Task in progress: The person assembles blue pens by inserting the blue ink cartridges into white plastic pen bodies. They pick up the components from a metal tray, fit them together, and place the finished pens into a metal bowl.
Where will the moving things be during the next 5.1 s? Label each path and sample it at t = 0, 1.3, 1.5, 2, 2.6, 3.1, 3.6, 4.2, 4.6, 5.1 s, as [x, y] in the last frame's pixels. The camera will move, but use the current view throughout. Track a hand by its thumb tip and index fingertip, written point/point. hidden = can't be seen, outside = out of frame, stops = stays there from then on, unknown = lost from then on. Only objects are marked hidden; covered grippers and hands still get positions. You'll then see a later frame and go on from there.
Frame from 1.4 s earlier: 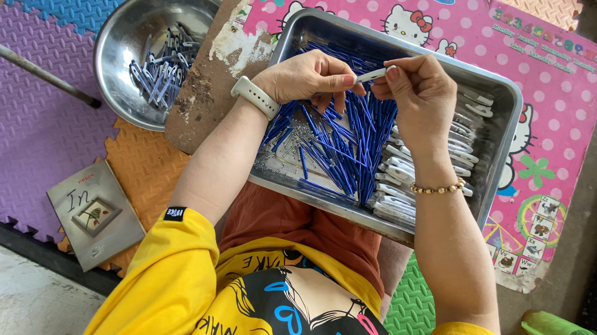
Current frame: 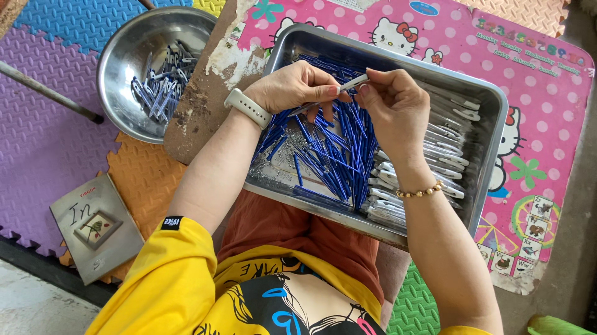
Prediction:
white and clear pen body: [340, 89] [338, 85] [339, 84] [332, 59] [178, 42] hidden hidden hidden hidden hidden
white and clear pen body: hidden hidden hidden hidden hidden hidden hidden [343, 132] [344, 88] [329, 71]
left hand: [340, 92]/[347, 102] [341, 87]/[346, 100] [340, 86]/[349, 96] [333, 61]/[346, 76] [179, 45]/[191, 44] [183, 67]/[185, 54] [267, 139]/[261, 140] [333, 90]/[337, 81] [341, 92]/[337, 90] [328, 76]/[335, 71]
right hand: [362, 86]/[364, 77] [359, 87]/[364, 69] [361, 85]/[371, 64] [415, 80]/[415, 75] [408, 104]/[416, 91] [406, 103]/[419, 92] [412, 94]/[420, 87] [342, 95]/[346, 91] [354, 88]/[361, 85] [314, 148]/[316, 143]

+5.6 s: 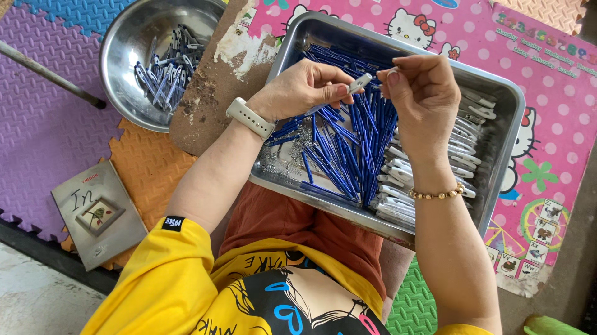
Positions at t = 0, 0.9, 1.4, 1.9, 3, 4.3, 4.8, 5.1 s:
white and clear pen body: [351, 88] [341, 95] [341, 94] [348, 91] [345, 105] [345, 72] [348, 86] [348, 87]
left hand: [349, 92]/[360, 91] [344, 92]/[361, 94] [343, 88]/[361, 91] [343, 89]/[363, 95] [348, 100]/[357, 111] [339, 78]/[358, 64] [343, 90]/[361, 79] [341, 91]/[360, 81]
right hand: [390, 72]/[398, 66] [381, 74]/[379, 66] [374, 77]/[374, 81] [384, 75]/[378, 70] [377, 89]/[376, 51] [388, 68]/[415, 48] [402, 64]/[426, 66] [403, 65]/[414, 68]

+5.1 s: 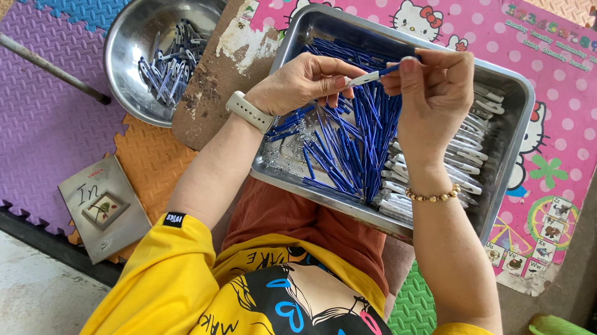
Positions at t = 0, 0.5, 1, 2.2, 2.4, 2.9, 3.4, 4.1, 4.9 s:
white and clear pen body: [352, 82] [350, 82] [355, 79] [357, 80] [358, 80] [356, 81] [354, 78] [349, 75] [349, 70]
short blue pen plunger: [397, 66] [383, 72] hidden hidden hidden hidden hidden hidden [382, 54]
left hand: [345, 86]/[365, 76] [347, 86]/[363, 77] [348, 82]/[366, 76] [346, 89]/[365, 87] [347, 89]/[364, 87] [351, 86]/[363, 95] [349, 84]/[361, 91] [345, 80]/[359, 86] [346, 76]/[360, 81]
right hand: [409, 58]/[420, 62] [401, 57]/[407, 72] [387, 59]/[393, 73] [397, 60]/[396, 73] [395, 60]/[392, 74] [387, 64]/[389, 71] [383, 67]/[386, 62] [369, 81]/[374, 55] [441, 60]/[442, 45]

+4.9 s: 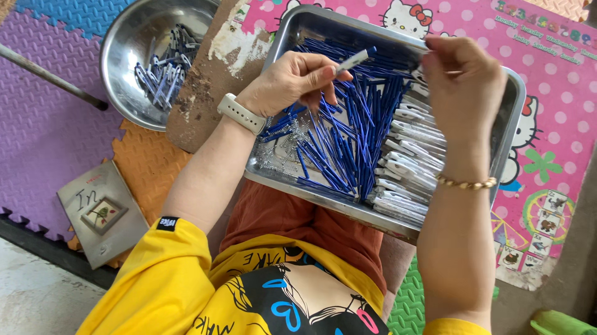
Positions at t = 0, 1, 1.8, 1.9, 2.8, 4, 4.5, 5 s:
white and clear pen body: hidden [432, 60] [326, 37] [332, 36] [330, 42] [344, 79] [342, 72] [340, 66]
left hand: [334, 74]/[349, 80] [148, 36]/[138, 12] [323, 47]/[331, 32] [326, 48]/[337, 34] [328, 49]/[342, 42] [339, 85]/[359, 77] [336, 79]/[357, 68] [335, 74]/[356, 61]
right hand: [429, 56]/[429, 42] [436, 60]/[429, 52] [330, 118]/[331, 116] [318, 124]/[318, 120] [327, 114]/[330, 117] [381, 69]/[386, 72] [386, 65]/[379, 55] [378, 106]/[368, 75]

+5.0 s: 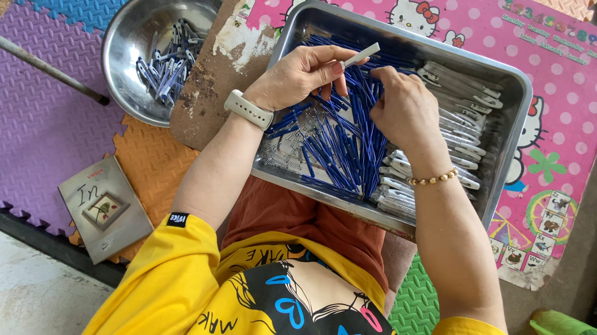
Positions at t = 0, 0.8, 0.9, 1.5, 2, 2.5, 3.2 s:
thin blue ink cartridge: hidden [410, 53] [419, 53] [427, 45] hidden hidden hidden
left hand: [343, 71]/[364, 58] [341, 72]/[361, 59] [341, 72]/[361, 61] [343, 76]/[363, 66] [344, 75]/[363, 61] [342, 66]/[361, 57] [345, 80]/[365, 70]
right hand: [384, 104]/[375, 72] [445, 39]/[462, 32] [470, 29]/[487, 31] [489, 28]/[501, 34] [378, 64]/[379, 50] [348, 111]/[354, 94] [422, 46]/[436, 47]

